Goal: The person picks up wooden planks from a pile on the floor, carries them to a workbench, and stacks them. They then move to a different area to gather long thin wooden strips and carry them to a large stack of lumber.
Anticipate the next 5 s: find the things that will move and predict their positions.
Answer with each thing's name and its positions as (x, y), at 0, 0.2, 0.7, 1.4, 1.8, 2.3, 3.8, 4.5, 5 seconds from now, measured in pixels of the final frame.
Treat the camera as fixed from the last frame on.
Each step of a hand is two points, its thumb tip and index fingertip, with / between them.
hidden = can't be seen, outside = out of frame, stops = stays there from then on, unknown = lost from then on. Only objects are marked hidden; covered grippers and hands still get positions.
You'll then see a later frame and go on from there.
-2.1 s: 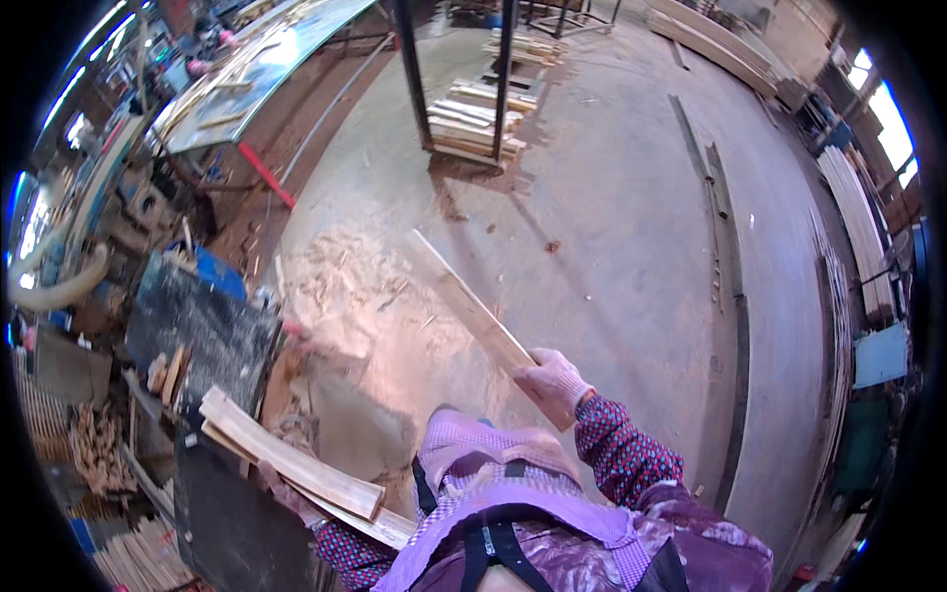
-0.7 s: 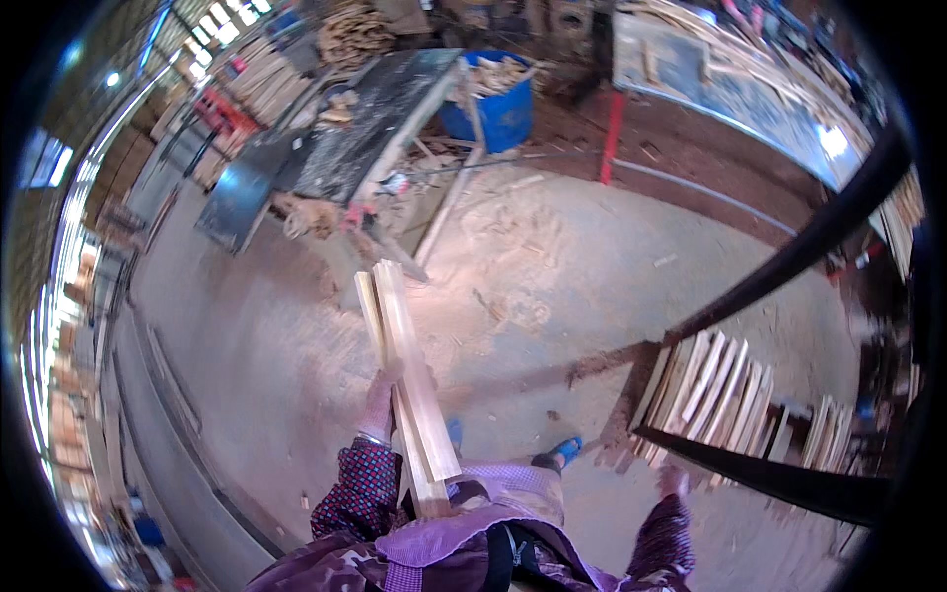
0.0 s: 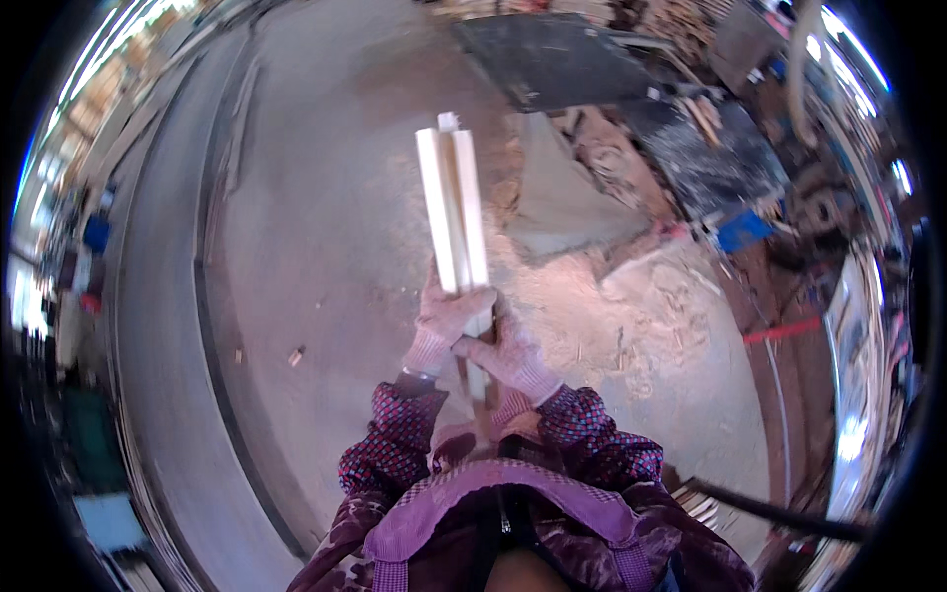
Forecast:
bundle of short wooden planks: (463, 266) (390, 211) (292, 126) (319, 40) (312, 11) outside outside outside outside
left hand: (481, 289)/(463, 257) (386, 211)/(397, 209) (291, 119)/(300, 127) (325, 48)/(330, 55) (310, 11)/(320, 17) outside outside outside outside
right hand: (462, 341)/(474, 294) (399, 270)/(410, 226) (320, 152)/(322, 137) (323, 40)/(330, 36) (320, 14)/(325, 9) outside outside outside outside

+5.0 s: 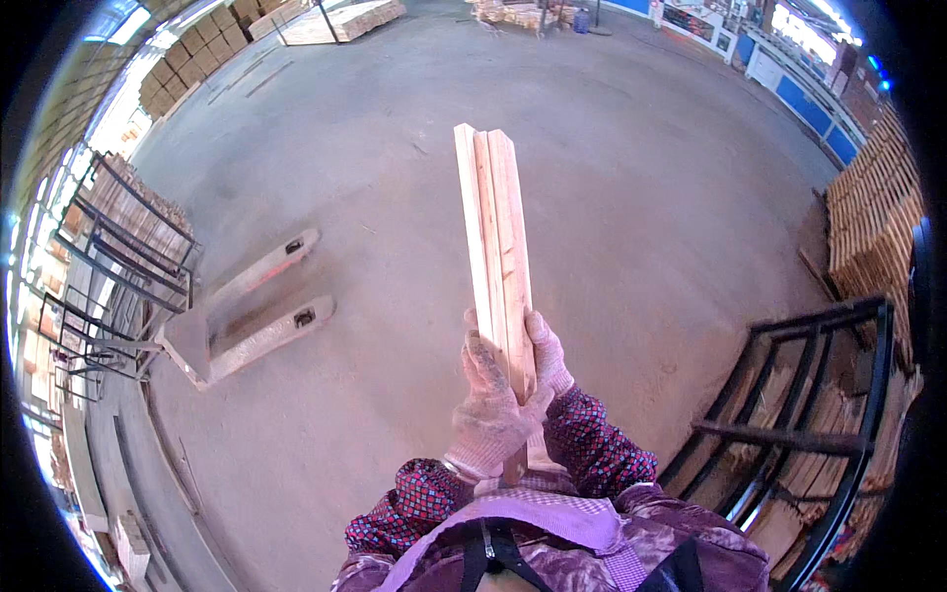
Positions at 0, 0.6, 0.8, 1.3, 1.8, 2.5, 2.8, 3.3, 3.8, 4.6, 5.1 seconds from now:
bundle of short wooden planks: (500, 289) (458, 87) (433, 81) (403, 74) (412, 43) (418, 17) (424, 10) (432, 0) outside outside outside
left hand: (547, 397)/(481, 342) (445, 138)/(423, 133) (453, 100)/(426, 99) (396, 83)/(402, 91) (416, 52)/(414, 59) (389, 42)/(388, 47) (393, 23)/(393, 25) (402, 27)/(402, 30) (392, 52)/(392, 55) (423, 13)/(423, 15) outside/(438, 2)
right hand: (541, 309)/(484, 306) (469, 122)/(476, 117) (455, 119)/(468, 99) (424, 84)/(419, 71) (432, 50)/(435, 45) (425, 24)/(432, 24) (427, 15)/(436, 16) (433, 5)/(441, 6) outside outside outside

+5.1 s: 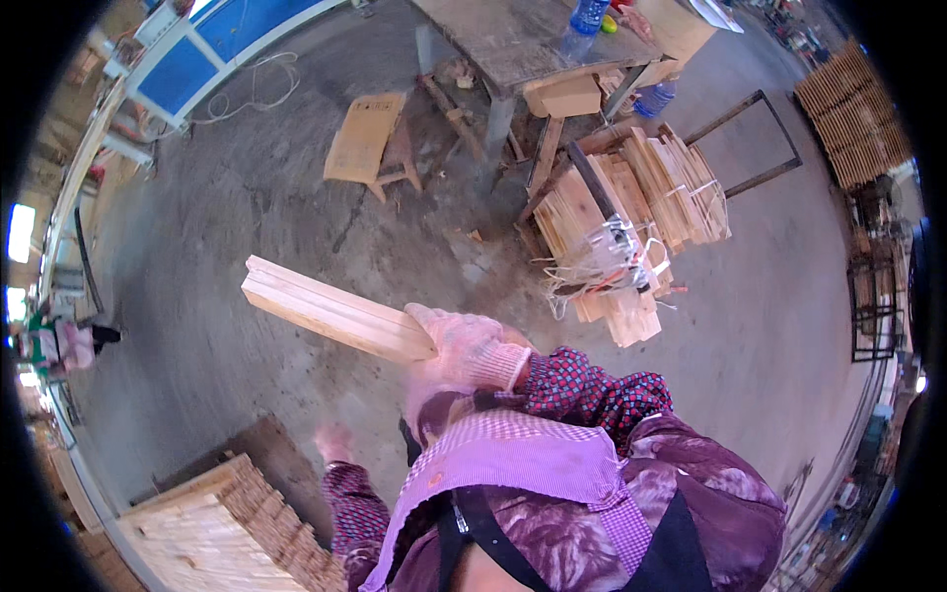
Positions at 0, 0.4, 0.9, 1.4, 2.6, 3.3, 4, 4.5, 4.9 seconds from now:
bundle of short wooden planks: (363, 323) (375, 85) outside outside stops
left hand: (325, 425)/(332, 418) (275, 300)/(276, 301) (321, 221)/(326, 226) (341, 172)/(336, 181) (305, 277)/(304, 278) (300, 320)/(300, 321) (310, 292)/(309, 294) (317, 284)/(316, 286) (309, 295)/(311, 297)
right hand: (420, 370)/(418, 313) (408, 153)/(424, 122) (494, 5)/outside outside (318, 174)/(327, 162) (269, 261)/(276, 246) (293, 228)/(301, 217) (301, 221)/(309, 208) (278, 254)/(287, 242)

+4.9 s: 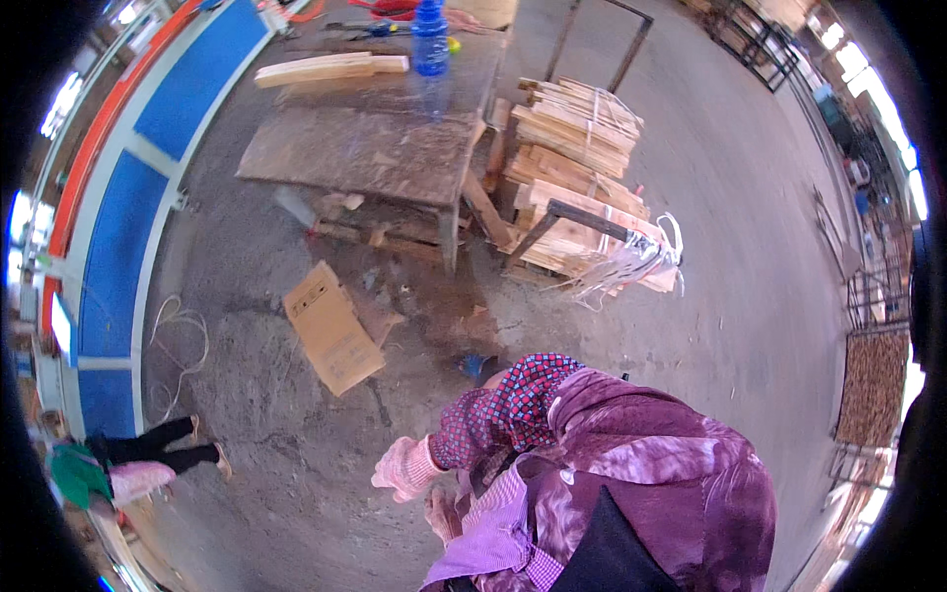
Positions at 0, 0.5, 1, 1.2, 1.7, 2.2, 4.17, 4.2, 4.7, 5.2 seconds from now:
left hand: (436, 489)/(435, 488) (470, 562)/(468, 564) outside outside outside outside outside outside outside outside
right hand: (400, 499)/(390, 482) (409, 588)/(394, 577) outside outside outside outside outside outside unknown

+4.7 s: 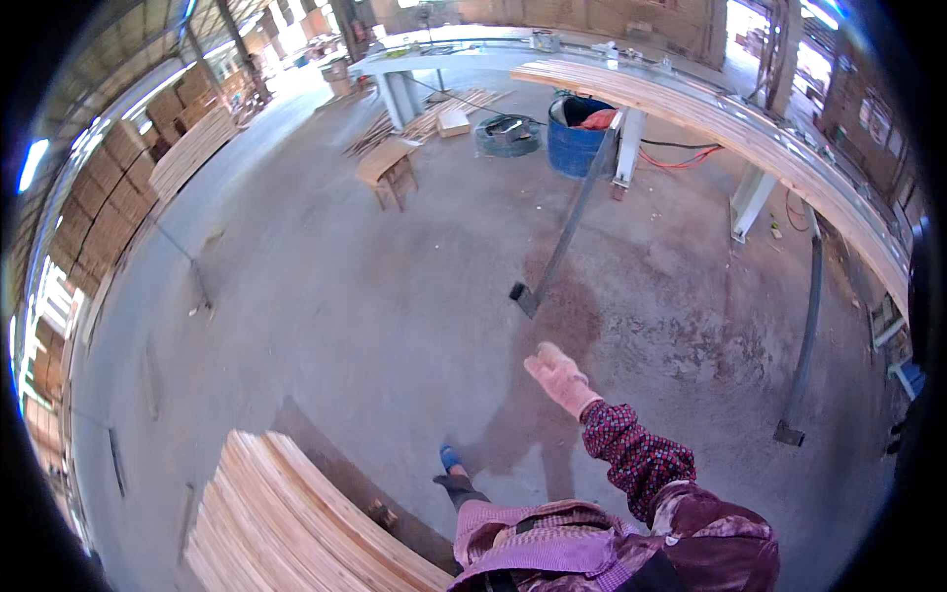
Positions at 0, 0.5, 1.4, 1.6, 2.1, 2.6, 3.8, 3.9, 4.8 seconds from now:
bundle of long thin wooden strips: (747, 141) (747, 141) (747, 141) (747, 141) (630, 117) (631, 144) (557, 172) (552, 178) (420, 375)
left hand: (442, 545)/(444, 548) (337, 331)/(344, 333) (478, 117)/(475, 122) (518, 71)/(522, 81) (540, 70)/(544, 79) (549, 86)/(544, 98) (504, 76)/(504, 93) (488, 72)/(483, 88) (340, 295)/(327, 316)
right hand: (530, 361)/(542, 348) (545, 276)/(556, 287) (521, 121)/(529, 132) (534, 111)/(535, 124) (540, 89)/(547, 95) (531, 108)/(533, 119) (444, 106)/(460, 119) (431, 114)/(445, 130) (310, 313)/(324, 303)

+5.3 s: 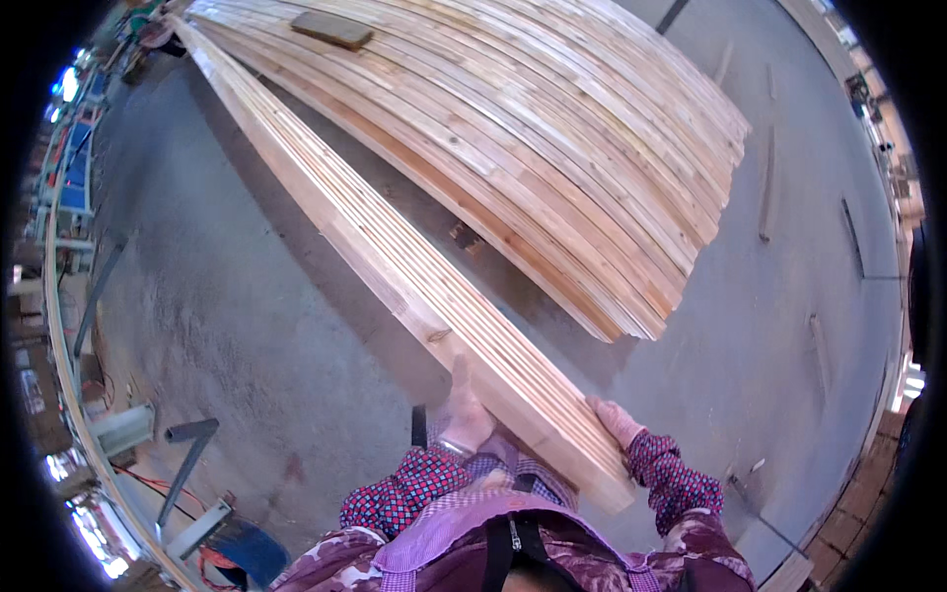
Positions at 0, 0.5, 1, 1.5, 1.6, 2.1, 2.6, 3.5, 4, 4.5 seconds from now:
bundle of long thin wooden strips: (400, 274) (461, 256) (476, 246) (480, 251) (481, 252) (477, 223) (420, 162) (420, 162) (420, 162) hidden
left hand: (454, 359)/(488, 348) (521, 310)/(520, 308) (513, 308)/(531, 308) (534, 309)/(548, 309) (534, 309)/(548, 308) (475, 232)/(489, 230) (551, 262)/(550, 273) (416, 410)/(416, 412) (475, 502)/(483, 490) (550, 461)/(554, 459)
right hand: (589, 397)/(582, 415) (610, 341)/(610, 352) (621, 313)/(606, 324) (600, 275)/(580, 304) (603, 282)/(586, 305) (586, 260)/(568, 291) (591, 286)/(590, 300) (483, 344)/(485, 334) (426, 371)/(432, 357) (382, 459)/(382, 440)

